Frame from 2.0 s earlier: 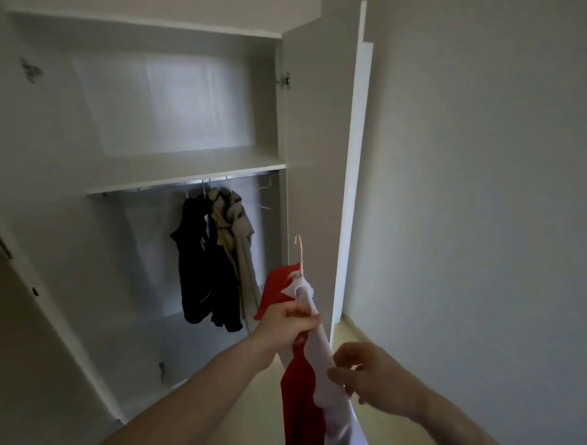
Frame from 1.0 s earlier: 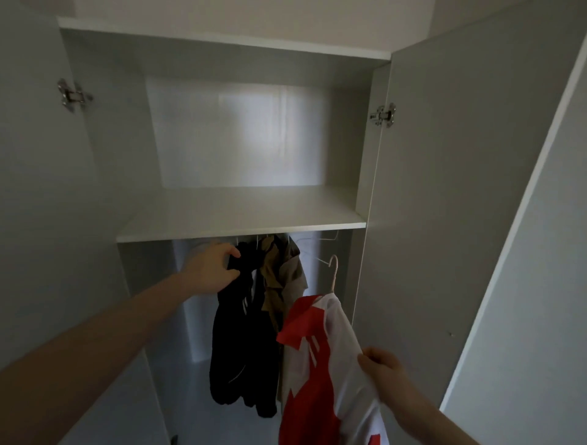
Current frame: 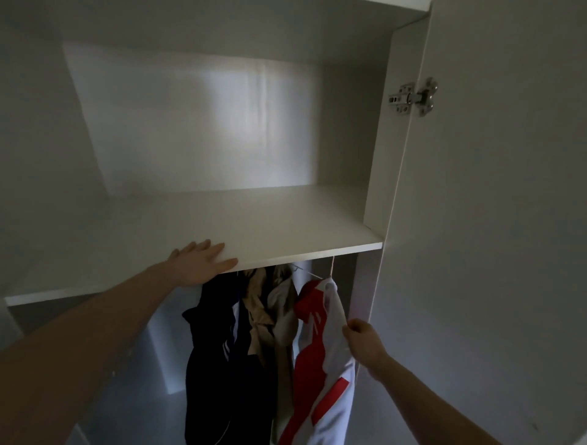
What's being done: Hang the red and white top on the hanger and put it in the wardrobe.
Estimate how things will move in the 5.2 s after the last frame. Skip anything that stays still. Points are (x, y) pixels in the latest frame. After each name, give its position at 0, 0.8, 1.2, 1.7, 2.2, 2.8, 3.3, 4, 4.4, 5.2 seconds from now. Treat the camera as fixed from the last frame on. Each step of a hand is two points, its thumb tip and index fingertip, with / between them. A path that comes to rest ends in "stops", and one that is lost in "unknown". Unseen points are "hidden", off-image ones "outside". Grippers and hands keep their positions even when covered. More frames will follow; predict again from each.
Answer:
red and white top: (321, 362) (309, 336) (301, 348) (309, 347) (304, 332) stops
white wire hanger: (148, 328) (148, 328) (148, 328) (148, 328) (148, 328) (148, 328) (148, 328) (157, 328) (180, 330) outside
left hand: (238, 259)/(222, 241) (236, 256)/(217, 238) (234, 255)/(216, 238) (235, 255)/(217, 238) (233, 253)/(216, 239) (195, 381)/(191, 364) (140, 369)/(123, 355) (150, 337)/(153, 345) (174, 342)/(177, 348) outside
right hand: (346, 331)/(339, 336) (311, 288)/(307, 294) (309, 299)/(304, 304) (312, 315)/(311, 317) (303, 324)/(300, 315) (269, 346)/(266, 329) (237, 349)/(236, 334) (223, 362)/(225, 347) (238, 382)/(239, 366) outside

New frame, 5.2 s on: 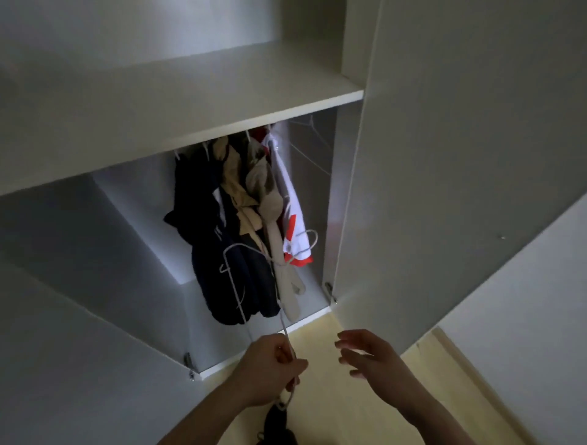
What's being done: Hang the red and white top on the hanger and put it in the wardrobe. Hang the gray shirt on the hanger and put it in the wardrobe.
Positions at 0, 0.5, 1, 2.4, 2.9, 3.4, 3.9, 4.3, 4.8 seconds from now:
white wire hanger: (266, 298) outside outside hidden hidden hidden hidden hidden hidden
left hand: (304, 362)/(290, 368) (423, 409)/(406, 409) outside unknown
right hand: (344, 353)/(339, 339) outside outside unknown

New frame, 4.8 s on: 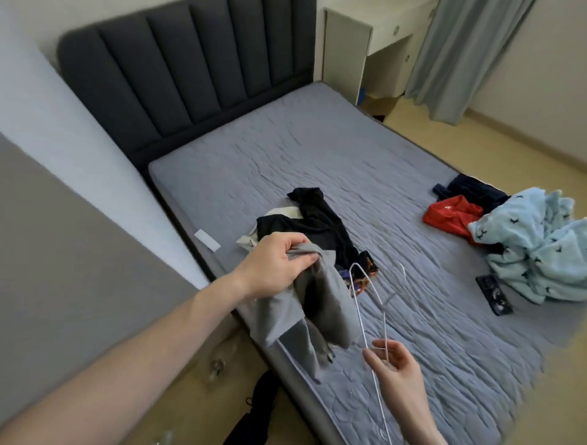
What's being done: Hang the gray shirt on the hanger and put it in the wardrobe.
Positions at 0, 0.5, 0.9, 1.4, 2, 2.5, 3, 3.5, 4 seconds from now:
white wire hanger: (374, 330) outside outside hidden hidden hidden hidden hidden hidden
gray shirt: (307, 303) (272, 396) outside outside outside outside outside outside outside
left hand: (315, 255)/(312, 264) (266, 398)/(268, 407) outside outside outside unknown
right hand: (361, 356)/(370, 351) outside outside unknown

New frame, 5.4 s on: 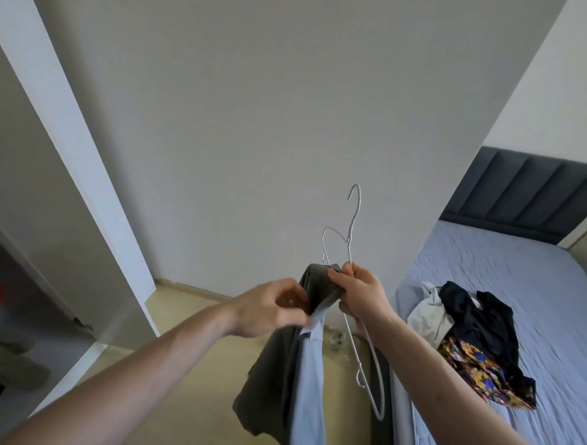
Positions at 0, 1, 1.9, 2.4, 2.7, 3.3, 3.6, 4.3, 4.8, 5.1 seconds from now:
white wire hanger: (351, 280) (338, 304) (336, 282) (358, 277) (346, 283) (367, 283) (366, 264) (345, 287) (344, 226) (314, 220)
gray shirt: (292, 362) (232, 349) (244, 317) (278, 309) (279, 317) (294, 295) (294, 308) (262, 321) (253, 280) (240, 277)
left hand: (313, 319)/(310, 305) (242, 253)/(230, 268) (251, 218)/(232, 234) (287, 199)/(272, 221) (307, 211)/(294, 234) (300, 291)/(304, 296) (312, 278)/(323, 253) (296, 238)/(285, 246) (276, 175)/(258, 180) (246, 167)/(219, 175)
right hand: (330, 274)/(353, 283) (359, 300)/(345, 309) (357, 272)/(348, 282) (380, 265)/(369, 271) (364, 277)/(353, 279) (381, 266)/(372, 266) (376, 254)/(365, 257) (364, 276)/(363, 261) (293, 309)/(321, 291) (314, 281)/(318, 293)

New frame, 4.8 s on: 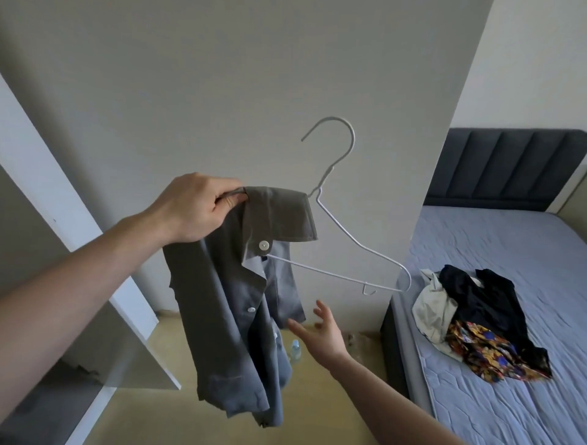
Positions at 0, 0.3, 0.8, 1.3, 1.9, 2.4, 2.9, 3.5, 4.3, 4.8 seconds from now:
white wire hanger: (316, 234) (286, 233) (250, 224) (246, 202) (267, 195) (266, 181) (280, 193) (274, 199) (234, 199) (147, 216)
gray shirt: (234, 303) (225, 300) (263, 290) (275, 286) (269, 298) (279, 302) (290, 307) (307, 304) (287, 284) (225, 284)
left hand: (241, 195)/(224, 203) (210, 193)/(185, 205) (181, 207)/(180, 224) (175, 194)/(171, 217) (209, 204)/(200, 223) (248, 199)/(250, 213) (270, 226)/(258, 221) (271, 223)/(252, 236) (239, 217)/(237, 227) (160, 246)/(130, 234)
right hand: (286, 322)/(314, 299) (304, 290)/(309, 302) (322, 174)/(324, 189) (334, 200)/(335, 191) (301, 220)/(314, 233) (290, 223)/(289, 233) (304, 226)/(308, 239) (304, 226)/(321, 238) (315, 225)/(322, 233) (238, 231)/(253, 245)

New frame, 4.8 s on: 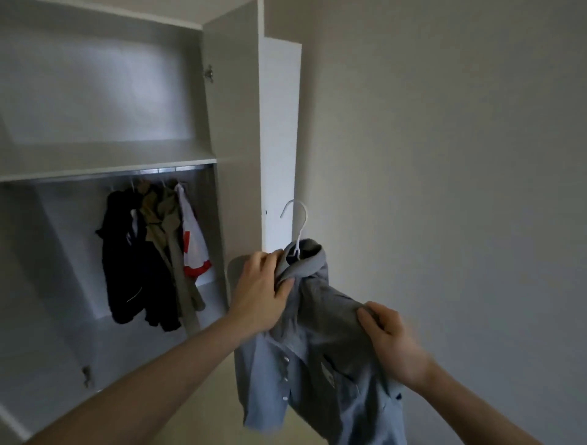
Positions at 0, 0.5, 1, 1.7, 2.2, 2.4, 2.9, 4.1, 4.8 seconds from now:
white wire hanger: (297, 250) (179, 221) (119, 214) (76, 206) (58, 220) (62, 216) (58, 203) hidden hidden
gray shirt: (316, 349) (186, 303) (110, 302) (107, 266) (95, 277) (85, 274) (66, 266) (79, 241) (83, 242)
left hand: (292, 277)/(281, 255) (166, 260)/(157, 258) (131, 266)/(134, 269) (110, 236)/(108, 246) (70, 251)/(75, 258) (66, 246)/(70, 253) (49, 229)/(53, 236) (71, 204)/(75, 207) (79, 204)/(75, 205)
right hand: (358, 310)/(365, 333) (232, 279)/(229, 294) (160, 273)/(151, 282) (120, 252)/(117, 261) (145, 228)/(140, 233) (140, 222)/(136, 226) (124, 214)/(122, 212) (125, 211)/(126, 208) (133, 218)/(129, 213)

